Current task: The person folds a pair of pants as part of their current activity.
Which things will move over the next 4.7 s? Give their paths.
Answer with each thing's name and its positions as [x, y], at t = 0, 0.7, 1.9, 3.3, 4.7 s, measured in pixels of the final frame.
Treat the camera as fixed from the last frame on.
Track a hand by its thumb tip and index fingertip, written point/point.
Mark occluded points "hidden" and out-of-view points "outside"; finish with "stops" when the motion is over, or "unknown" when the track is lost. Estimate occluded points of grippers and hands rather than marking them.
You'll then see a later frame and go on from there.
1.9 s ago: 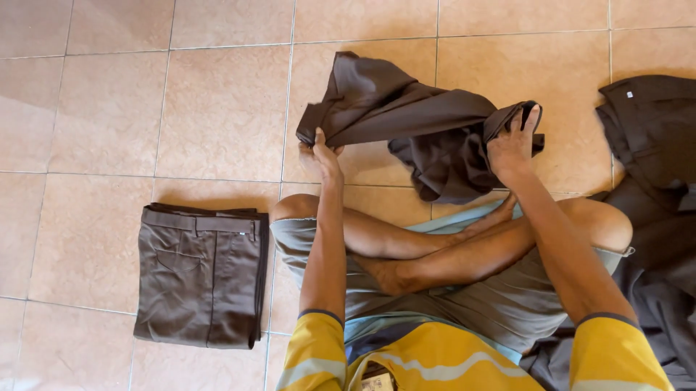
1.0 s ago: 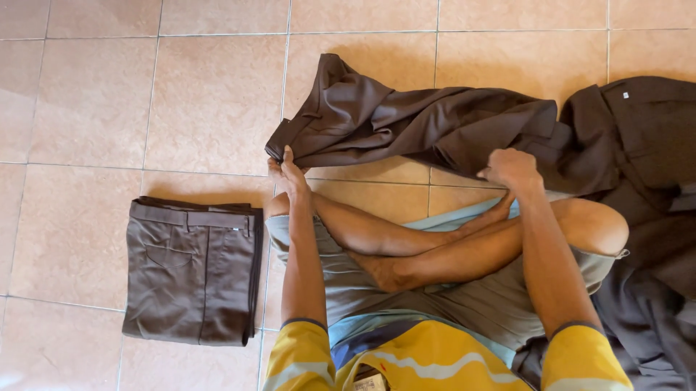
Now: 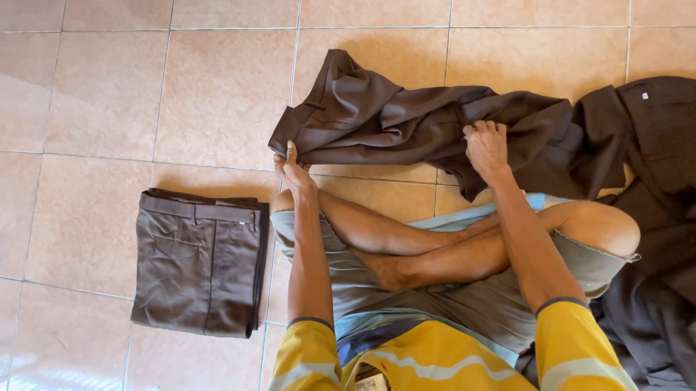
dark brown pants: [440, 126] [441, 149] [429, 146] [438, 147] [432, 136]
left hand: [288, 143]/[288, 150] [282, 148]/[282, 153] [276, 152]/[275, 158] [276, 146]/[275, 156] [280, 157]/[277, 166]
right hand: [471, 143]/[468, 135] [466, 136]/[473, 123] [442, 194]/[444, 167] [461, 167]/[461, 165] [475, 155]/[460, 154]

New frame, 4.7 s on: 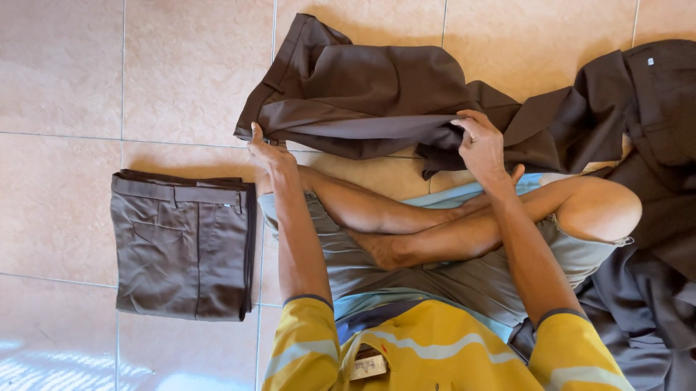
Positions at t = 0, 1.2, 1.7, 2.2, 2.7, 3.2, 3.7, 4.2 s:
left hand: [258, 130]/[256, 140] [256, 122]/[257, 126] stops
right hand: [467, 126]/[452, 125] [465, 127]/[469, 118] [468, 137]/[477, 125] [417, 162]/[424, 153] [454, 138]/[447, 133] [430, 146]/[461, 134] [439, 142]/[431, 142] [447, 140]/[452, 130]

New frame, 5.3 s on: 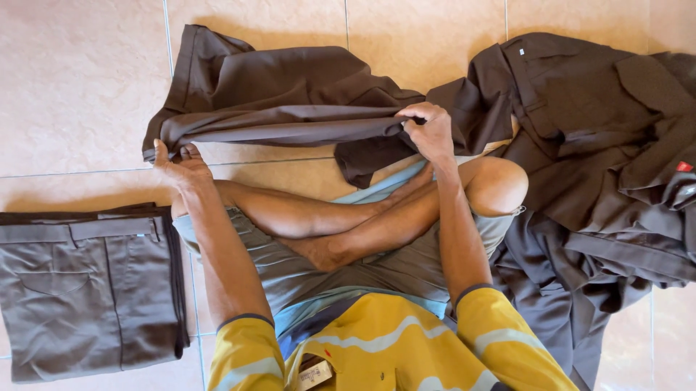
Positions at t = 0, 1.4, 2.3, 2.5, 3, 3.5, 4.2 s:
dark brown pants: [321, 103] [332, 106] [289, 105] [287, 102] [282, 106] [278, 103] [252, 66]
left hand: [156, 137]/[165, 143] [327, 114]/[330, 109] [125, 51]/[129, 38] [123, 53]/[124, 38] [107, 86]/[107, 69] [73, 69]/[77, 54] [22, 35]/[20, 26]
right hand: [406, 124]/[397, 115] [395, 107]/[385, 101] [384, 113]/[383, 116] [375, 121]/[369, 115] [366, 100]/[361, 87] [415, 94]/[401, 90] [440, 41]/[437, 7]

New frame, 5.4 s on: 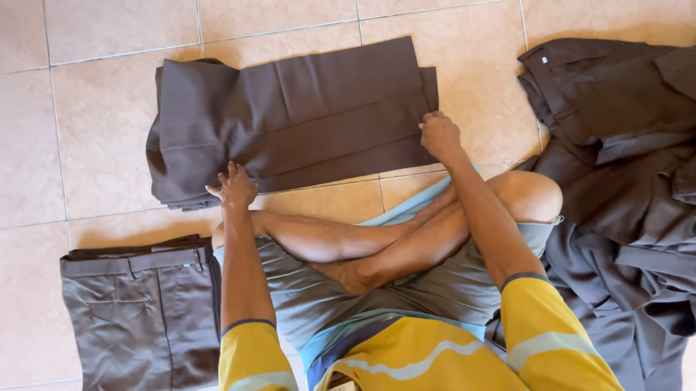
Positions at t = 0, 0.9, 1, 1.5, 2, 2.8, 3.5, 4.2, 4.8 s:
dark brown pants: [291, 123] [295, 118] [295, 119] [294, 123] [294, 128] [294, 125] [294, 124] [256, 128] [282, 122]
left hand: [256, 185]/[238, 165] [294, 172]/[293, 173] [299, 173]/[294, 172] [309, 176]/[302, 166] [307, 176]/[304, 171] [305, 179]/[306, 179] [311, 187]/[317, 174] stops
right hand: [422, 126]/[426, 122] [431, 126]/[437, 127] [429, 124]/[435, 125] [432, 118]/[431, 119] [434, 147]/[441, 150] [444, 132]/[443, 132] [444, 124]/[444, 130] [328, 116]/[330, 119] [413, 122]/[413, 119]

